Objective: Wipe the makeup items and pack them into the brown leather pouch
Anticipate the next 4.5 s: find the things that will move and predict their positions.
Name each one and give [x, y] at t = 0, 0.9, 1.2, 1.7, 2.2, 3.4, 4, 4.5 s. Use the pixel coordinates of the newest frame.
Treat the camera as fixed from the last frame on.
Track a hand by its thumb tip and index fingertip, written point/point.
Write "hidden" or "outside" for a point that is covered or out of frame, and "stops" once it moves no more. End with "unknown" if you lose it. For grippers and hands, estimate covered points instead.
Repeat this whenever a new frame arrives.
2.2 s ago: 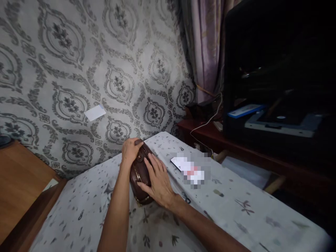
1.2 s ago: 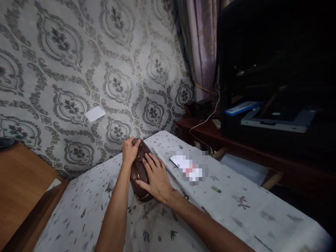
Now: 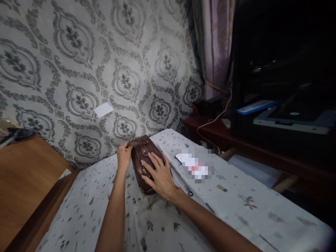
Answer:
left hand: [132, 145]/[133, 148] [131, 145]/[134, 148] [142, 143]/[143, 140] [147, 138]/[146, 141] [148, 139]/[147, 143] [134, 146]/[135, 149] [133, 148]/[135, 151] [135, 147]/[133, 154]
right hand: [142, 175]/[141, 161] [142, 175]/[141, 161] [146, 169]/[148, 155] [145, 170]/[147, 159] [145, 171]/[147, 158] [144, 174]/[143, 163] stops

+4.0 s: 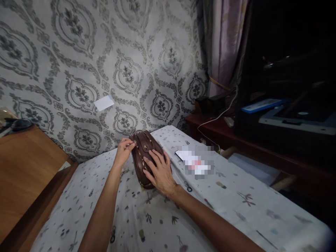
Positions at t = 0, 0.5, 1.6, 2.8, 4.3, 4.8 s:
left hand: [134, 143]/[136, 146] [136, 142]/[134, 149] [150, 135]/[149, 140] [136, 145]/[136, 148] [152, 141]/[152, 142] [151, 144]/[151, 145]
right hand: [144, 169]/[143, 159] [144, 169]/[141, 158] [152, 171]/[150, 160] [152, 169]/[152, 157] stops

